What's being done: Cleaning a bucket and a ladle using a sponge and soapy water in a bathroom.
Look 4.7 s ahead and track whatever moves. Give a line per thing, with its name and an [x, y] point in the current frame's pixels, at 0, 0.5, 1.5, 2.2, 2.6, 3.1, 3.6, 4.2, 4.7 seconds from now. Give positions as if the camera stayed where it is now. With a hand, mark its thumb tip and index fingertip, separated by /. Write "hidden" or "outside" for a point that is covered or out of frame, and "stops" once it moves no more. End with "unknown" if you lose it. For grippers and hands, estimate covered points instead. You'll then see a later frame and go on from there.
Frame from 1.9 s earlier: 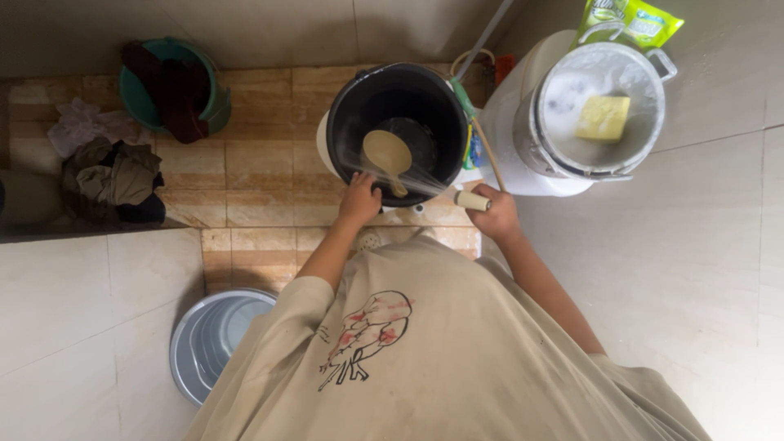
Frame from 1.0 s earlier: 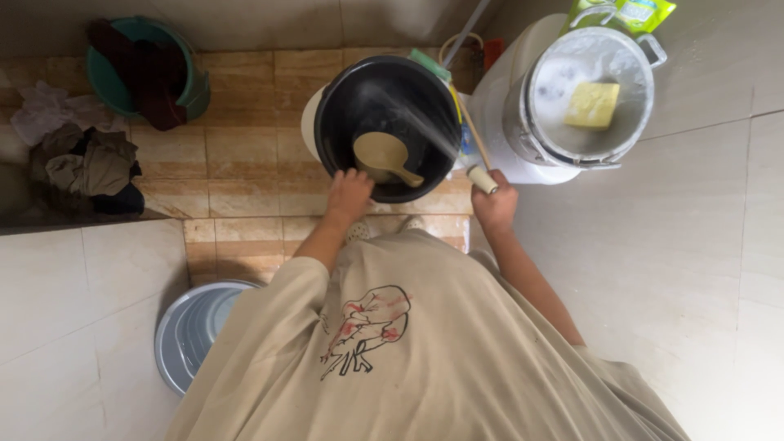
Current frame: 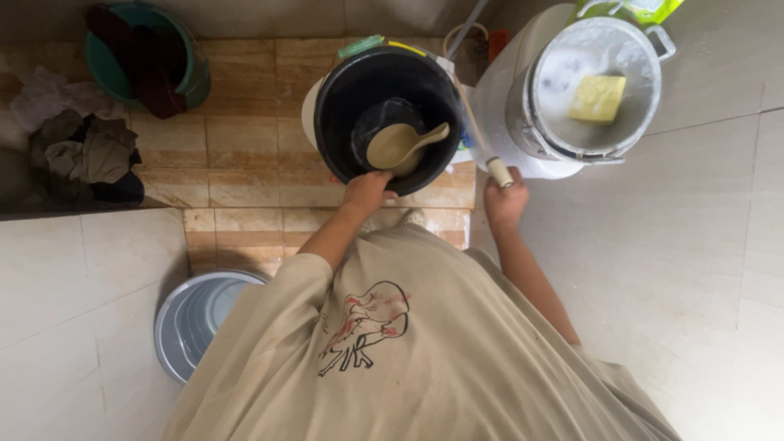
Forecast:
cream hose spray nozzle: [500, 173] [481, 176] [466, 186] [461, 197] [471, 194] [478, 191] [444, 187] [444, 182] [491, 173]
left hand: [392, 195]/[383, 184] [348, 191]/[351, 182] [359, 187]/[360, 184] [387, 181]/[380, 163] [395, 155]/[398, 151] [374, 162]/[377, 155] [378, 164]/[380, 154] [360, 175]/[364, 163] [373, 167]/[376, 156]
right hand: [492, 175]/[497, 171] [481, 179]/[486, 172] [468, 190]/[470, 182] [459, 200]/[461, 193] [466, 194]/[467, 190] [475, 190]/[476, 185] [455, 191]/[450, 182] [458, 187]/[454, 176] [478, 181]/[478, 172]

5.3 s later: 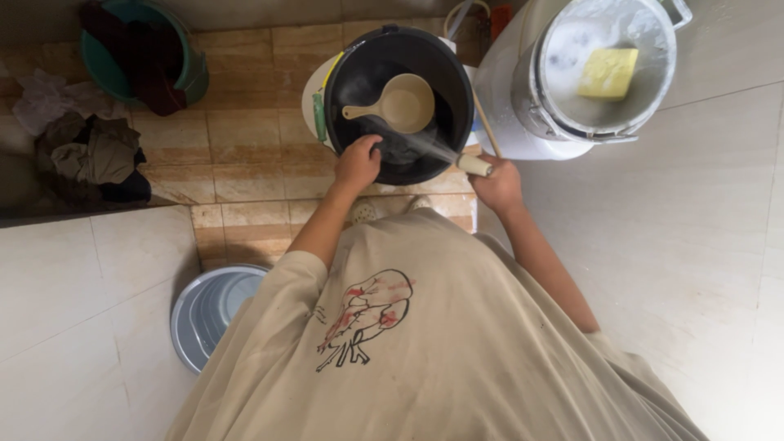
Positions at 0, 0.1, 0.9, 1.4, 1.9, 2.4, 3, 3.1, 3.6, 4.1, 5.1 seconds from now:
cream hose spray nozzle: [475, 165] [461, 161] [485, 153] [464, 188] [468, 169] [463, 178] [486, 159] [483, 159] [448, 175] [481, 164] hidden
left hand: [377, 150]/[380, 138] [377, 151]/[379, 139] [371, 177]/[372, 178] [407, 156]/[406, 144] [387, 162]/[387, 160] [374, 164]/[375, 160] [383, 153]/[384, 144] [381, 160]/[382, 147] [367, 174]/[370, 159] [372, 160]/[337, 134] [339, 121]/[316, 109]
right hand: [471, 169]/[473, 158] [464, 167]/[463, 156] [484, 162]/[487, 152] [463, 188]/[460, 181] [473, 177]/[469, 166] [464, 177]/[462, 170] [487, 162]/[490, 160] [486, 164]/[489, 158] [458, 182]/[455, 173] [488, 162]/[472, 156] [455, 162]/[460, 150]

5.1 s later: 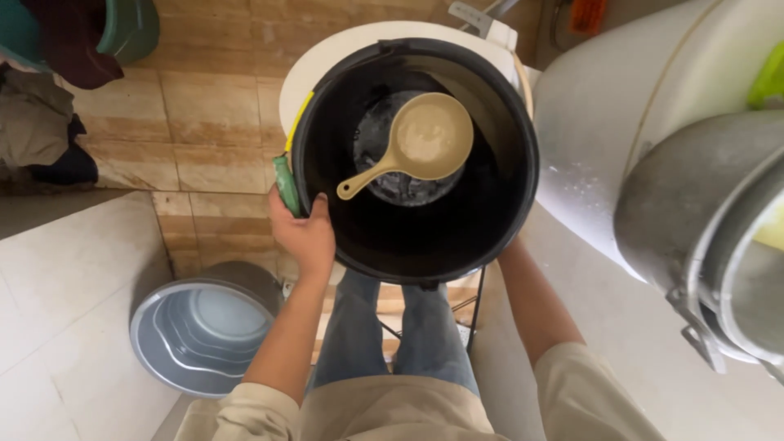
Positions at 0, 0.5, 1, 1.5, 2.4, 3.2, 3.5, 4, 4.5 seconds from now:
black plastic bucket: [414, 160] [416, 160] [420, 165] [406, 162] [398, 158] [407, 123] [410, 106] [401, 109] [389, 143]
beige plastic ladle: [426, 138] [426, 138] [414, 139] [477, 149] [518, 62] [591, 74] [602, 80] [623, 119] [607, 190]
left hand: [321, 194]/[286, 174] [323, 195]/[292, 178] [326, 198]/[295, 182] [327, 196]/[294, 180] [321, 170]/[269, 122] [313, 137]/[293, 156] [327, 149]/[315, 154] [330, 167]/[310, 178] [326, 220]/[306, 229]
right hand: [487, 212]/[496, 195] [433, 217]/[445, 197] [389, 182]/[390, 177] [420, 167]/[425, 147] [479, 116]/[493, 112] [514, 123]/[517, 124] [510, 105]/[517, 103] [495, 151]/[507, 164] [469, 210]/[483, 219]

